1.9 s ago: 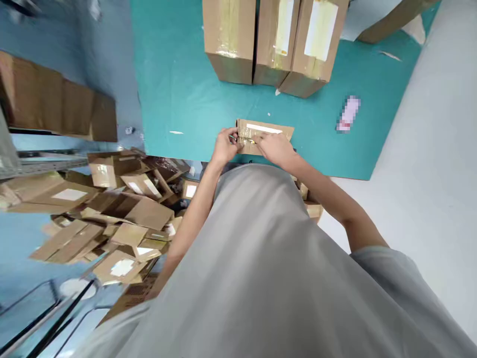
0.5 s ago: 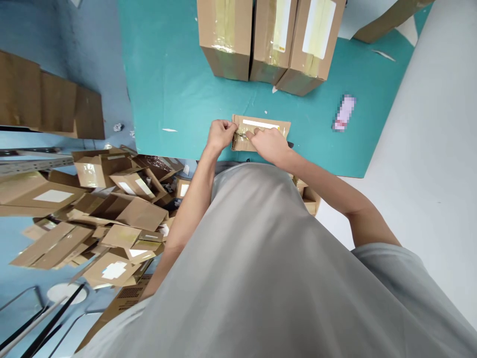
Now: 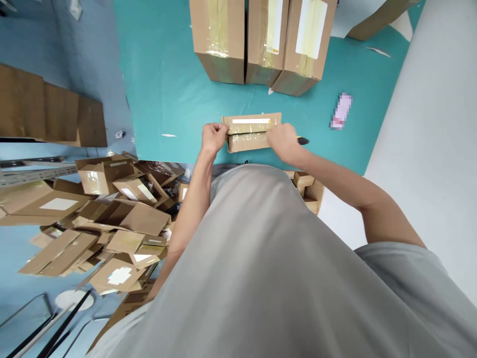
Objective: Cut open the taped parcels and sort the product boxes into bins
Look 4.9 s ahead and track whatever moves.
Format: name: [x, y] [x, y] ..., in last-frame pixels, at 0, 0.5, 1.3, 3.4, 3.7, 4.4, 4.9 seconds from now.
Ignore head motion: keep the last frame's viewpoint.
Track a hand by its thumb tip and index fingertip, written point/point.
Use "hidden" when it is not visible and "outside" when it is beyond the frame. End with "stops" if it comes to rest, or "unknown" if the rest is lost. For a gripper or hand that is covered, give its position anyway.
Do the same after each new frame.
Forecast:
small taped cardboard parcel: [252, 132] [245, 132] [266, 136] [271, 138] [271, 137] [267, 133] [266, 133]
yellow and black utility knife: [289, 144] [308, 145] [296, 129] hidden hidden [294, 148] [290, 146]
left hand: [230, 125]/[226, 133] [221, 123]/[215, 133] [238, 135]/[237, 136] [247, 134]/[249, 134] [247, 133]/[249, 133] [280, 141]/[281, 138] [281, 145]/[281, 138]

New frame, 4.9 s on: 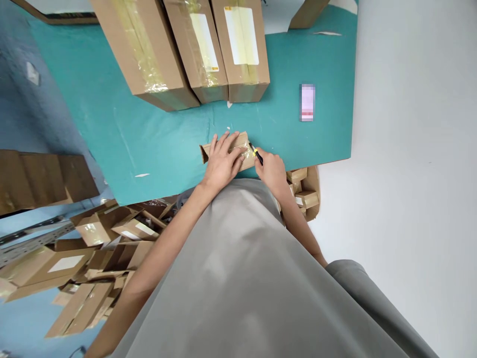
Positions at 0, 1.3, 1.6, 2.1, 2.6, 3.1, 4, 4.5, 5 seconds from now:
small taped cardboard parcel: [230, 151] [235, 159] [236, 158] [234, 160] [235, 160] [232, 164] [233, 160] [236, 154] [231, 153]
yellow and black utility knife: [258, 156] [292, 168] [282, 166] [283, 167] [286, 185] [271, 151] [263, 168] stops
left hand: [248, 158]/[248, 151] [250, 166]/[245, 157] [250, 165]/[245, 156] [251, 165]/[245, 157] [251, 164]/[246, 155] [220, 160]/[207, 143] [239, 169]/[222, 143] [195, 154]/[205, 157] [203, 156]/[198, 155]
right hand: [258, 158]/[255, 149] [263, 174]/[259, 174] [251, 172]/[250, 169] [257, 167]/[253, 164] [266, 160]/[261, 163] [267, 150]/[267, 146] [257, 173]/[261, 168] [245, 157]/[254, 134] [255, 154]/[254, 141]

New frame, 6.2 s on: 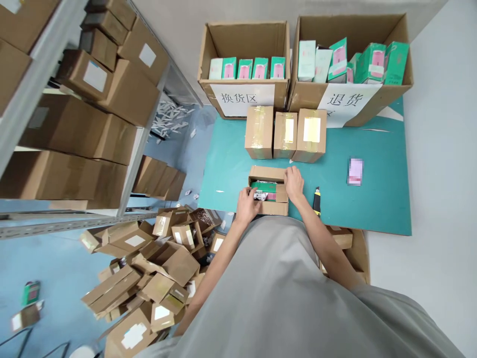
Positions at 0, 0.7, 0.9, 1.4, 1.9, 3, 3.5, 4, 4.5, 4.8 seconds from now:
small taped cardboard parcel: [268, 191] [269, 192] [268, 194] [267, 193] [268, 194] [258, 204] stops
green and pink product box: [266, 188] [263, 190] [262, 190] [259, 192] [267, 194] [270, 191] [263, 184] [256, 179] [274, 169] [271, 166]
small crumpled paper wad: [260, 196] [259, 188] [237, 178] [242, 177] [236, 162] stops
left hand: [258, 202]/[257, 188] [256, 190]/[257, 186] [237, 179]/[237, 175] [242, 183]/[243, 177] [259, 194]/[264, 190] [256, 198]/[263, 183] [248, 193]/[255, 174] [249, 192]/[245, 171] [259, 191]/[253, 182] [263, 190]/[253, 181]
right hand: [283, 175]/[283, 174] [261, 191]/[256, 184] [247, 184]/[242, 179] [265, 196]/[264, 199] [269, 196]/[268, 197] [283, 194]/[282, 184] [277, 191]/[275, 178] [275, 184]/[277, 165] [288, 148]/[286, 144] [280, 152]/[285, 144]

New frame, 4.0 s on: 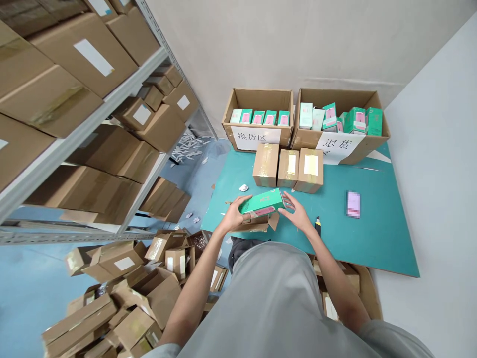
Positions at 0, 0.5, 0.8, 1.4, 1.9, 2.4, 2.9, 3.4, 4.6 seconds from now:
green and pink product box: [262, 203] [279, 195] [277, 192] [279, 194] [277, 195] [276, 191] [279, 195] [279, 193] [273, 193]
left hand: [255, 215]/[253, 196] [265, 213]/[260, 205] [269, 213]/[259, 204] [271, 215]/[267, 209] [267, 214]/[262, 209] [271, 214]/[259, 206] [270, 212]/[264, 207] [271, 213]/[258, 200] [268, 217]/[255, 201]
right hand: [279, 209]/[282, 192] [291, 178]/[290, 175] [285, 180]/[289, 174] [286, 181]/[289, 174] [286, 183]/[290, 176] [283, 181]/[291, 171] [289, 181]/[291, 174] [285, 182]/[291, 173] [290, 185]/[288, 178]

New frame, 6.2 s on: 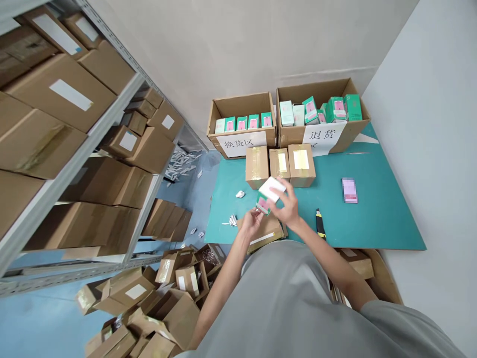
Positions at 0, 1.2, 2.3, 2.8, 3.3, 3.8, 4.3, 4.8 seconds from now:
small taped cardboard parcel: [262, 231] [262, 231] [262, 231] [265, 227] [268, 222] [269, 213] [277, 219] [272, 218]
green and pink product box: [271, 194] [277, 214] [324, 106] stops
right hand: [265, 201]/[266, 192] [288, 198]/[288, 200] [333, 108]/[329, 113] [289, 199]/[291, 202] [277, 220]/[276, 216] [283, 212]/[290, 194] [282, 205]/[291, 213] [275, 201]/[284, 209]

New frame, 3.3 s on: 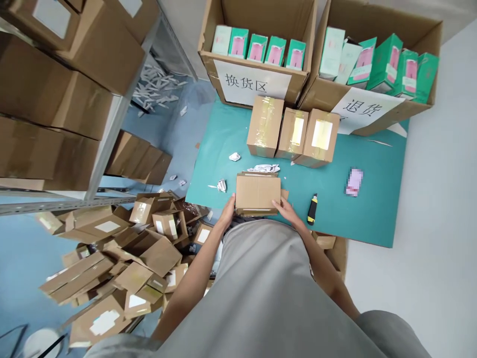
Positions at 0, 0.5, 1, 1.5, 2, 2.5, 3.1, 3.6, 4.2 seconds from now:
small taped cardboard parcel: [258, 193] [263, 186] [270, 194] [265, 193] [261, 198] [261, 198] [261, 198] [267, 187] [265, 182]
small crumpled paper wad: [235, 156] [235, 156] [235, 156] [235, 156] [235, 156] [236, 154] [228, 202] [246, 191] [257, 188]
long crumpled printed paper: [264, 169] [264, 169] [264, 169] [264, 169] [269, 163] [265, 168] [285, 211] [275, 191] [270, 192]
left hand: [236, 190]/[244, 195] [251, 191]/[248, 194] [249, 202]/[249, 195] [247, 202]/[244, 204] [229, 190]/[218, 175] [239, 165]/[240, 153] [236, 206]/[234, 202] [252, 198]/[251, 183] [264, 196]/[264, 185]
right hand: [273, 200]/[271, 193] [283, 195]/[295, 174] [283, 185]/[289, 195] [276, 180]/[283, 189] [272, 178]/[270, 160] [275, 171]/[270, 169] [296, 213]/[287, 210] [280, 198]/[273, 186] [274, 197]/[267, 185]

